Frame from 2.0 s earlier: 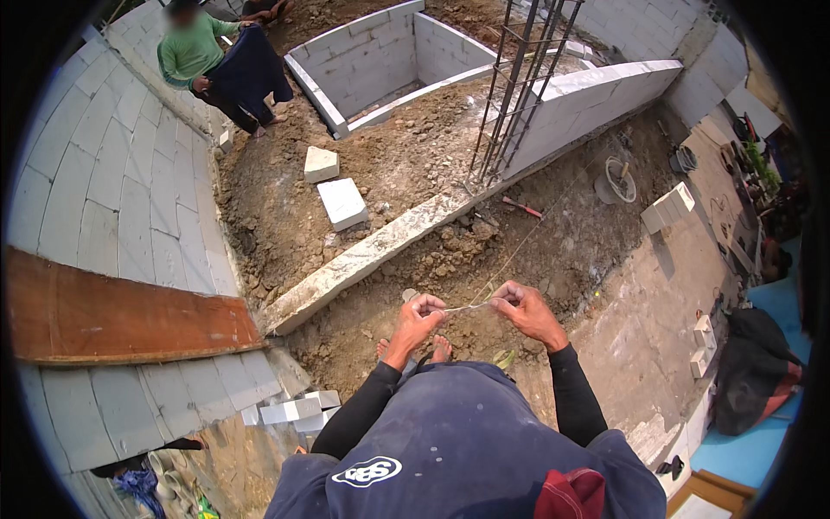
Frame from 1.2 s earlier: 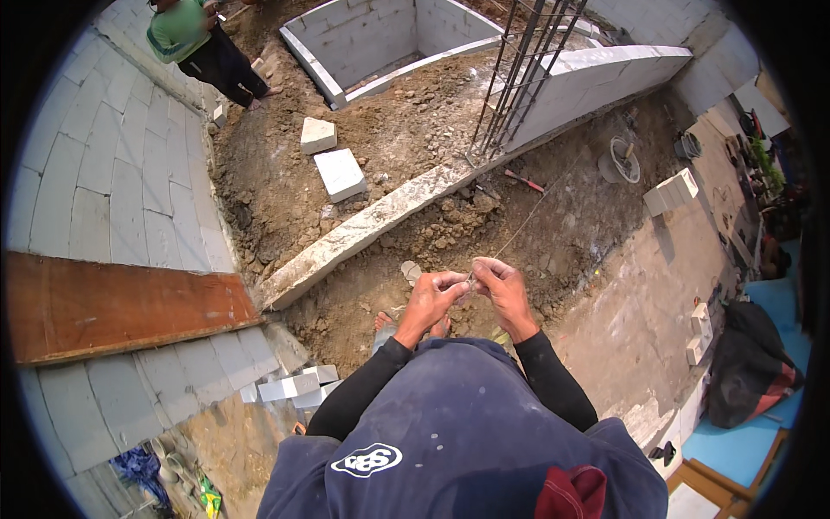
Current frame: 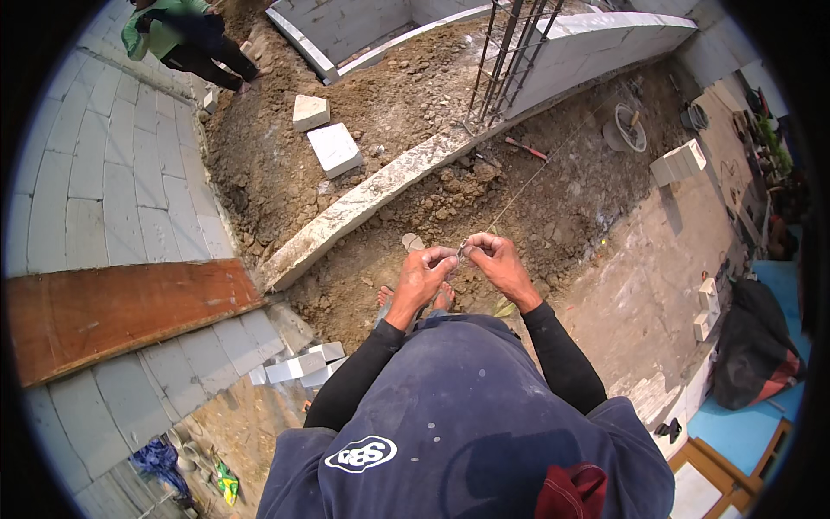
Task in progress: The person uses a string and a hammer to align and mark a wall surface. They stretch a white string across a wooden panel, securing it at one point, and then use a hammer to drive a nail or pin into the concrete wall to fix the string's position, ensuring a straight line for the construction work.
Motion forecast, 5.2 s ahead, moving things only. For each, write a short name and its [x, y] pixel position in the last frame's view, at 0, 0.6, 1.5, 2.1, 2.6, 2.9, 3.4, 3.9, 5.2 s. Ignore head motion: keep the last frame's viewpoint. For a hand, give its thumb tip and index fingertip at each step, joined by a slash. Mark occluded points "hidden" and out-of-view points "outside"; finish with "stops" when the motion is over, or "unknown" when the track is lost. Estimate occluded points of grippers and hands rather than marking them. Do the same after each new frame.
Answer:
white string: [462, 253] [460, 256] [458, 260] [448, 251] [447, 250] [448, 245] [434, 261] [438, 269] [431, 267]
left hand: [455, 261]/[455, 257] [454, 262]/[455, 261] [455, 270]/[454, 268] [441, 252]/[446, 250] [412, 239]/[417, 236] [400, 239]/[406, 236] [428, 260]/[431, 255] [424, 270]/[427, 265] [421, 260]/[426, 258]
right hand: [468, 250]/[466, 249] [465, 254]/[464, 254] [465, 257]/[467, 255] [459, 253]/[454, 244] [465, 258]/[462, 253] [480, 252]/[477, 248] [441, 266]/[436, 258] [448, 272]/[447, 272] [440, 271]/[437, 276]

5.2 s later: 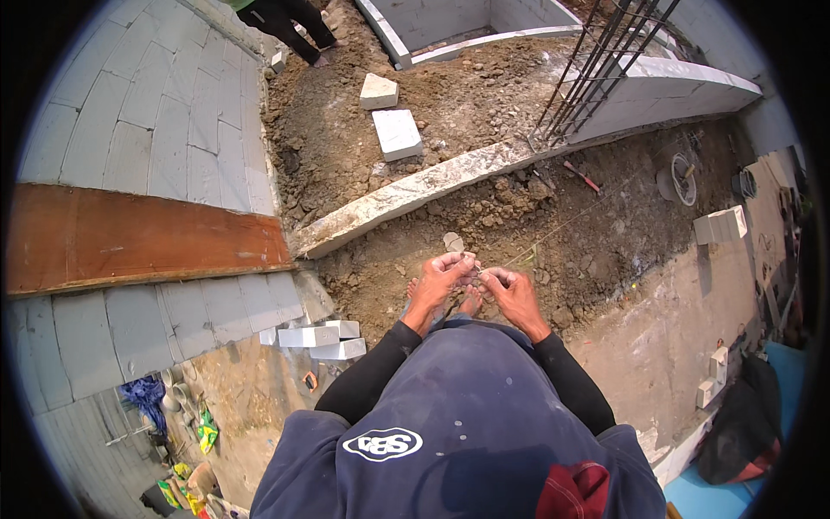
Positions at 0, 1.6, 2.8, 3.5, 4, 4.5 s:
white string: [477, 270] [460, 275] [414, 261] [491, 232] [461, 183] [481, 195]
left hand: [470, 261]/[474, 260] [451, 272]/[450, 270] [366, 219]/[381, 220] [402, 225]/[405, 223] [462, 183]/[466, 190] [465, 200]/[469, 202]
right hand: [485, 276]/[480, 280] [466, 282]/[464, 283] [444, 265]/[444, 259] [521, 217]/[522, 216] [468, 171]/[460, 180] [492, 155]/[483, 162]

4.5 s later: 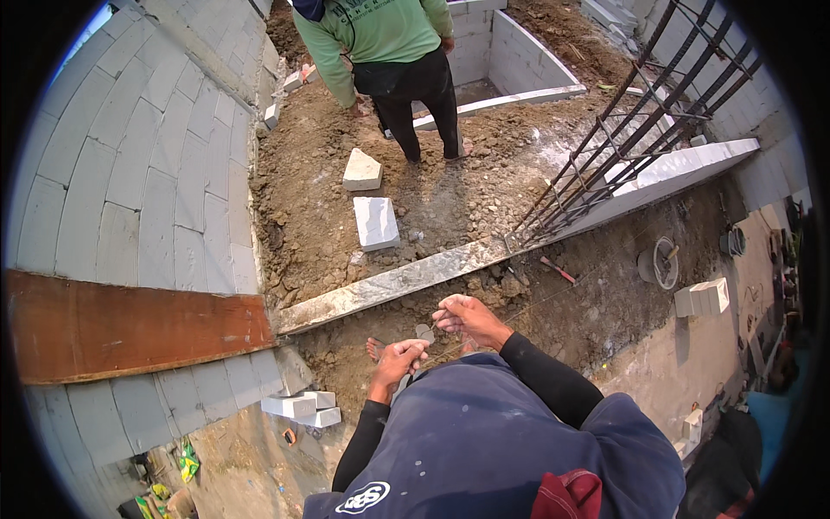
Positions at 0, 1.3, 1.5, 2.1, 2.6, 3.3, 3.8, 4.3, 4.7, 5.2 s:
white string: [434, 340] [471, 325] [498, 319] [513, 328] [489, 346] [445, 367] [333, 389] [349, 400] [372, 380] [365, 361]
left hand: [418, 346]/[425, 342] [308, 374]/[308, 367] [316, 402]/[308, 396] [315, 455]/[308, 454] [339, 461]/[333, 465] [311, 417]/[311, 419] [244, 392]/[246, 392] [228, 422]/[230, 423] [284, 401]/[284, 403] [295, 377]/[296, 377]
right hand: [448, 302]/[440, 305] [598, 249]/[599, 246] [625, 202]/[629, 203] [619, 186]/[627, 185] [481, 255]/[496, 247] [397, 132]/[409, 116] [437, 347]/[439, 344] [460, 344]/[464, 345] [442, 346]/[448, 344] [414, 318]/[418, 314]

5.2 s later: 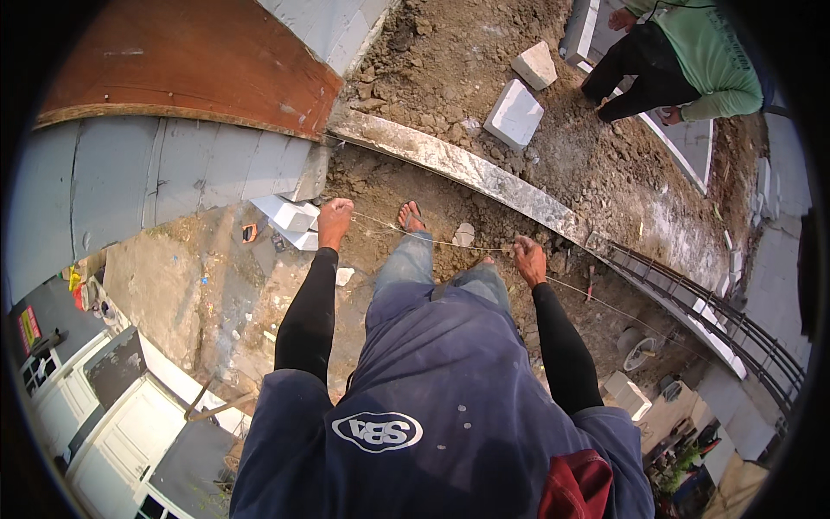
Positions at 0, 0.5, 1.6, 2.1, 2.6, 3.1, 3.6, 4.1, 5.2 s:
white string: [441, 243] [413, 195] [400, 179] [259, 120] [237, 112] [240, 117] [240, 114] [237, 103] [219, 104]
left hand: [346, 205]/[344, 204] [413, 195]/[416, 179] [305, 132]/[312, 135] [238, 99]/[245, 93] [213, 107]/[223, 102] [196, 107]/[201, 105] [195, 107]/[199, 104] stops
right hand: [515, 243]/[515, 240] [400, 172]/[384, 173] [384, 7]/[373, 15] [196, 72]/[198, 79] [209, 97]/[208, 98] [206, 101]/[210, 105] [215, 85]/[209, 90] [218, 68]/[212, 71] [213, 54]/[208, 56]

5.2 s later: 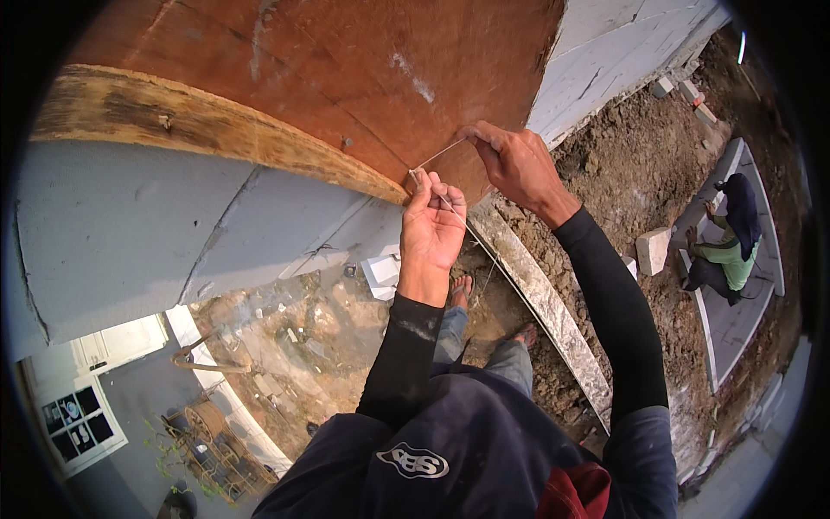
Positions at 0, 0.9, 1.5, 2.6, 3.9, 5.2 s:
white string: [454, 211] [484, 232] [410, 218] [459, 226] [494, 279] [512, 304]
left hand: [418, 174]/[421, 169] [400, 192]/[400, 177] [392, 177]/[400, 172] [436, 203]/[441, 189] [394, 158]/[396, 150] [439, 186]/[422, 164]
right hand: [482, 144]/[472, 137] [478, 141]/[475, 138] [467, 159]/[460, 153] [507, 134]/[508, 136] [507, 152]/[493, 145] [524, 374]/[550, 350]

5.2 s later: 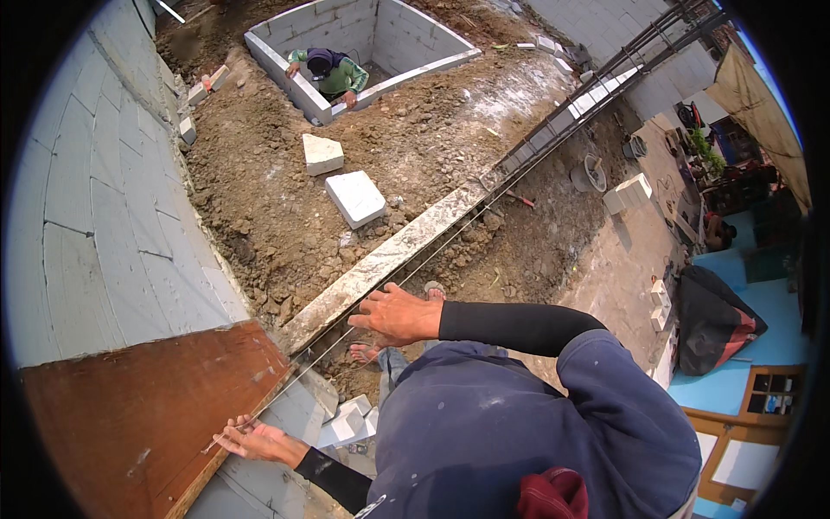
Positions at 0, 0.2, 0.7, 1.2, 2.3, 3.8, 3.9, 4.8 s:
red-handled hammer: [520, 199] [520, 199] [520, 199] [520, 199] [520, 199] [525, 202] [529, 202] [635, 240]
left hand: [224, 430]/[215, 434] [239, 413]/[231, 432] [262, 382]/[255, 399] [305, 353]/[301, 352] [481, 233]/[464, 234] [514, 207]/[510, 204] [519, 208]/[515, 205] [605, 138]/[596, 137]
right hand: [378, 345]/[354, 321] [413, 310]/[395, 283] [544, 305]/[548, 295] [544, 326]/[544, 321] [550, 336]/[546, 335] [587, 252]/[591, 260] [587, 251]/[590, 259] [629, 245]/[630, 249]

